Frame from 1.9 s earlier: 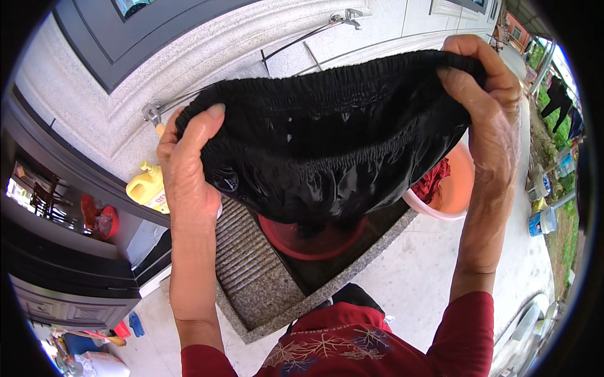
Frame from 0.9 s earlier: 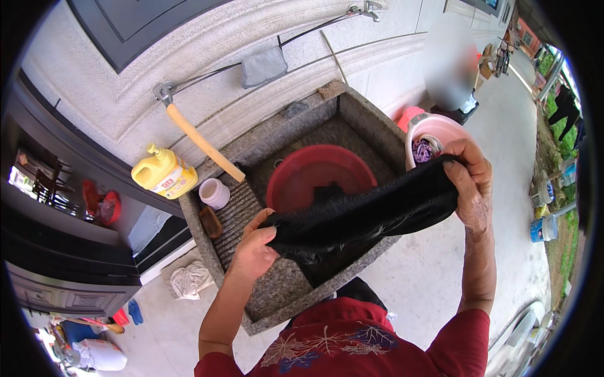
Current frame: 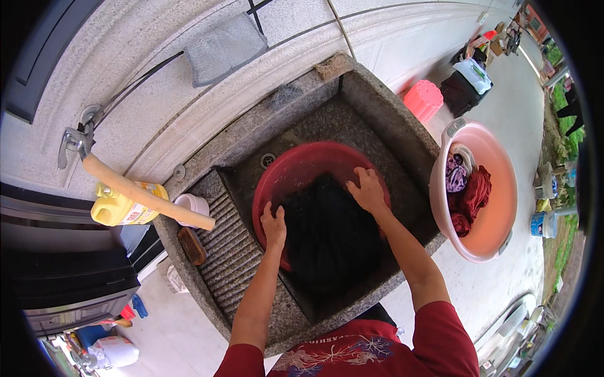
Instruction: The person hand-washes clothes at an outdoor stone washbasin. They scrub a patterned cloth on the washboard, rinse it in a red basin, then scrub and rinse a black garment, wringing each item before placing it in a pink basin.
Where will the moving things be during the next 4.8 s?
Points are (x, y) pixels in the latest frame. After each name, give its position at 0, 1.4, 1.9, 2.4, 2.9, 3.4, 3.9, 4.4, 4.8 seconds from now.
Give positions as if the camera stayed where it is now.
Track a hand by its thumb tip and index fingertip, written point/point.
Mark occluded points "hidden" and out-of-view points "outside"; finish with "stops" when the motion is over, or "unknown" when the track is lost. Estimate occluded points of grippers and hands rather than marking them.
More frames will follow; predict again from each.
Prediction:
black garment: (330, 231) (344, 239) (328, 244) (345, 230) (341, 236) (332, 243) (330, 235) (322, 240) (332, 242)
left hand: (281, 205)/(268, 200) (293, 208)/(303, 202) (297, 213)/(292, 210) (284, 200)/(299, 194) (293, 199)/(302, 198) (271, 201)/(290, 196) (300, 202)/(305, 201) (295, 213)/(288, 200) (308, 216)/(298, 199)
right hand: (348, 184)/(356, 169) (283, 204)/(291, 209) (315, 208)/(313, 189) (280, 221)/(286, 218) (304, 197)/(306, 196) (301, 208)/(297, 196) (318, 168)/(322, 165) (327, 192)/(326, 174) (316, 219)/(301, 199)

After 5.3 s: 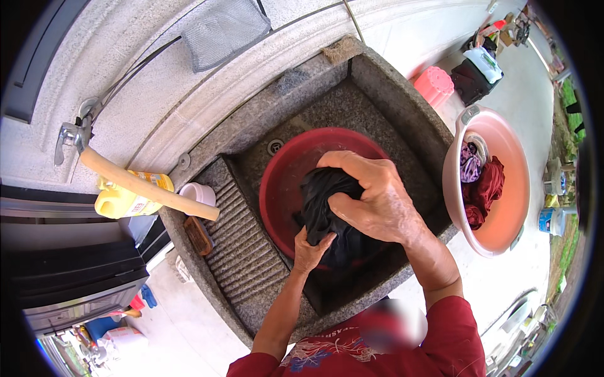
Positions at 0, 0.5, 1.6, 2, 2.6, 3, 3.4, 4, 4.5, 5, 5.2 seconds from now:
left hand: (333, 236)/(324, 225) (258, 216)/(267, 206) (287, 208)/(308, 197) (293, 206)/(310, 196) (318, 193)/(309, 178) (282, 183)/(291, 179) (280, 207)/(298, 199) (306, 192)/(317, 190) (298, 209)/(293, 193) (281, 187)/(301, 179) (289, 202)/(300, 192)
right hand: (344, 194)/(333, 170) (395, 164)/(391, 140) (291, 240)/(295, 230) (293, 201)/(306, 206) (330, 179)/(336, 164) (338, 175)/(342, 172) (283, 237)/(283, 223) (324, 173)/(331, 178) (333, 188)/(333, 169) (282, 235)/(290, 227) (302, 198)/(310, 198)

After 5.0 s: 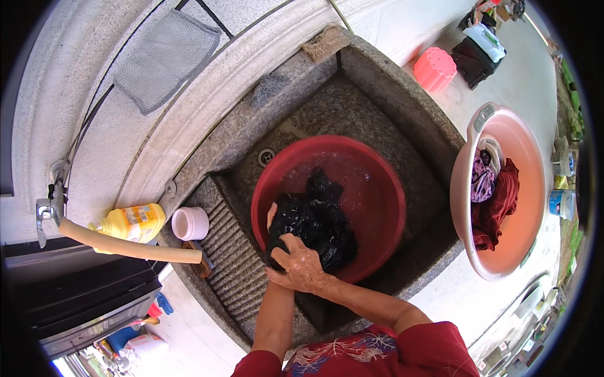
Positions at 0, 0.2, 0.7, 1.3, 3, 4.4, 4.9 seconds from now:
black garment: (314, 224) (321, 224) (330, 241) (331, 229) (319, 217) (322, 218) (321, 204)
left hand: (271, 206)/(292, 196) (282, 220)/(293, 209) (310, 253)/(307, 248) (306, 208)/(295, 199) (267, 210)/(278, 202) (289, 223)/(291, 217) (281, 225)/(292, 218)
right hand: (274, 261)/(282, 251) (294, 217)/(304, 216) (321, 206)/(320, 201) (333, 184)/(328, 173) (330, 177)/(331, 173) (315, 177)/(319, 176) (269, 225)/(281, 229)

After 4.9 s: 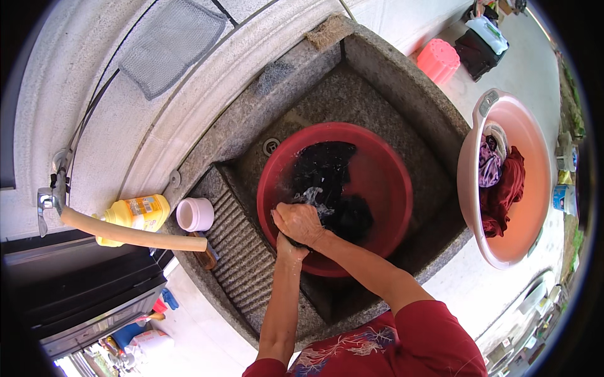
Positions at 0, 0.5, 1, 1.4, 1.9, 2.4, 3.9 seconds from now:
black garment: (326, 193) (301, 241) (265, 251) (292, 232) (278, 246) (275, 254) (276, 255)
left hand: (285, 215)/(296, 208) (243, 302)/(231, 294) (217, 334)/(190, 318) (308, 264)/(299, 246) (296, 211)/(312, 209) (301, 210)/(314, 212) (309, 222)/(325, 221)
right hand: (274, 215)/(285, 218) (329, 193)/(334, 182) (338, 144)/(336, 141) (350, 184)/(354, 161) (324, 200)/(323, 186) (297, 204)/(306, 211) (307, 206)/(317, 209)

